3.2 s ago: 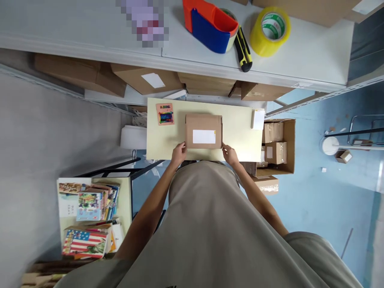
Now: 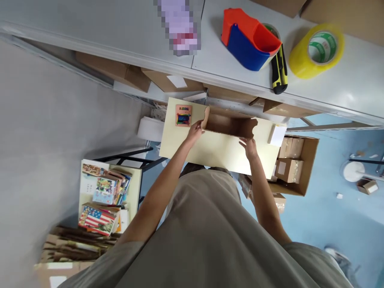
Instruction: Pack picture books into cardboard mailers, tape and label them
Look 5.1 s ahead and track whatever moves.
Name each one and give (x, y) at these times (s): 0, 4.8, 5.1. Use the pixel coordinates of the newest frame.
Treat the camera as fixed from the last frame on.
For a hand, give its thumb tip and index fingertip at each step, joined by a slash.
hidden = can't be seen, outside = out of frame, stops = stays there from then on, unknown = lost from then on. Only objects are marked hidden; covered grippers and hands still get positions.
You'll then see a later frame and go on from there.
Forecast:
brown cardboard box with white label: (229, 124) (228, 109) (228, 109)
white foam wrapping sheet: hidden (131, 191) (218, 165)
left hand: (203, 127)/(205, 120) (91, 212)/(123, 219) (174, 154)/(171, 138)
right hand: (246, 132)/(242, 133) (126, 169)/(175, 149) unknown

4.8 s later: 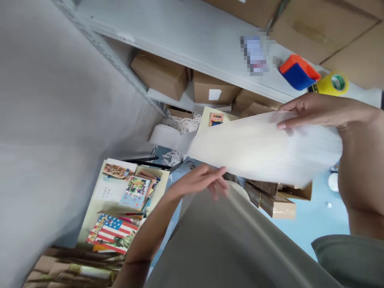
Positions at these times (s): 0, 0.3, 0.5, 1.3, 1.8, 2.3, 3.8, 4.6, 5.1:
small orange picture book: (216, 120) (216, 120) (216, 120) (216, 120) (216, 120) (216, 122) (257, 156) stops
white foam wrapping sheet: (264, 148) (274, 152) (264, 149) (251, 148) (245, 149) (245, 149) (243, 152) (234, 147) (231, 147)
left hand: (230, 166)/(228, 185) (234, 144)/(222, 134) (234, 151)/(221, 137) (235, 155)/(225, 143) (212, 134)/(210, 131) unknown

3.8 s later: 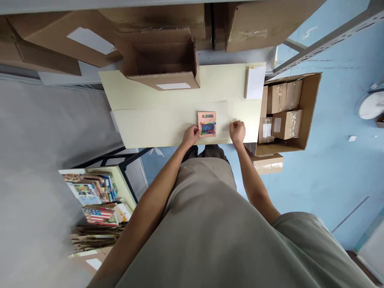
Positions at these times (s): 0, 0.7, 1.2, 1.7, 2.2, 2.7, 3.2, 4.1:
small orange picture book: (207, 124) (199, 122) (203, 123) (203, 123) (200, 118) (196, 125) (187, 126) (182, 128)
white foam wrapping sheet: (183, 126) (163, 125) (162, 125) (162, 125) (152, 123) (144, 129) (142, 128) (122, 151)
left hand: (200, 131)/(200, 132) (194, 130)/(196, 127) (195, 129)/(196, 130) (194, 128)/(195, 127) (208, 136)/(203, 123) (199, 139)/(198, 131) unknown
right hand: (232, 123)/(231, 125) (200, 126)/(200, 128) (211, 120)/(211, 119) (209, 120)/(211, 122) (205, 122)/(206, 116) (201, 119)/(195, 116) (188, 114)/(188, 109) outside

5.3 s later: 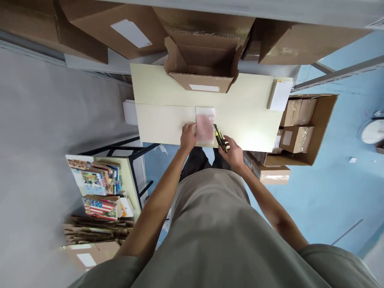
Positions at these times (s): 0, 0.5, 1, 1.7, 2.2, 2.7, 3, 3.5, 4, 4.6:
white foam wrapping sheet: (175, 125) (170, 125) (168, 126) (204, 128) (204, 128) (204, 128) (204, 128) (204, 128) (205, 126) (204, 124)
yellow and black utility knife: (220, 138) (201, 128) (196, 117) (195, 137) (204, 153) (266, 38) outside outside outside outside
left hand: (195, 134)/(197, 125) (190, 129)/(196, 117) (188, 127)/(196, 116) (192, 129)/(196, 117) (190, 130)/(196, 116) (231, 81)/(238, 80) outside (196, 115)/(201, 113) (197, 133)/(197, 128) (198, 128)/(195, 123)
right hand: (220, 146)/(222, 136) (199, 135)/(204, 124) (196, 125)/(201, 112) (196, 147)/(199, 134) (204, 162)/(208, 147) (256, 67)/(271, 40) outside outside (215, 130)/(214, 128) (203, 130)/(209, 126)

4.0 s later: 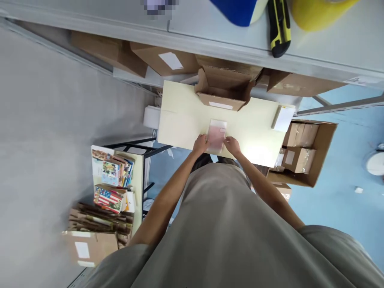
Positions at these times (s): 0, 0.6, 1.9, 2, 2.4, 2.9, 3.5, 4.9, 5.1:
small orange picture book: (216, 138) (216, 138) (171, 118) (170, 117) (166, 108) (175, 101) (172, 106) stops
white foam wrapping sheet: (216, 136) (216, 134) (169, 116) (167, 115) (163, 105) (173, 99) (173, 101) (170, 105) (170, 102)
left hand: (208, 141)/(208, 138) (210, 137)/(208, 133) (180, 137)/(181, 126) (180, 138)/(180, 123) (164, 115)/(164, 108) (177, 122)/(180, 116) (196, 106)/(197, 95) (166, 113)/(158, 105) (165, 107)/(156, 99)
right hand: (224, 141)/(223, 139) (215, 139)/(220, 137) (166, 132)/(172, 125) (168, 123)/(174, 125) (170, 107)/(175, 114) (182, 106)/(183, 110) (244, 114)/(247, 111) (200, 147)/(203, 144) (172, 132)/(183, 122)

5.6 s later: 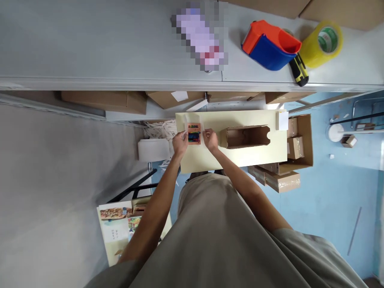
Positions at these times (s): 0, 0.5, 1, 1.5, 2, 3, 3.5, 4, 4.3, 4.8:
brown cardboard box with white label: (246, 137) (246, 137) (246, 137) (246, 137) (246, 137) (244, 134) (246, 134) (238, 140) (238, 141) (232, 139)
white foam wrapping sheet: (194, 128) (192, 130) (192, 128) (192, 128) (191, 134) (228, 137) (224, 137) stops
left hand: (185, 133)/(187, 133) (184, 133)/(186, 133) (195, 133)/(196, 132) (197, 138)/(197, 133) (200, 137)/(202, 128) (239, 137)/(244, 136) (228, 140)/(224, 137) (218, 145)/(217, 144) (222, 145)/(215, 143) (219, 143)/(214, 143)
right hand: (202, 131)/(202, 132) (191, 134)/(187, 133) (196, 135)/(193, 131) (199, 137)/(199, 138) (205, 138)/(203, 138) (251, 135)/(246, 136) (269, 133)/(267, 132) (260, 140)/(256, 139) (258, 141)/(255, 141) (243, 139)/(251, 139)

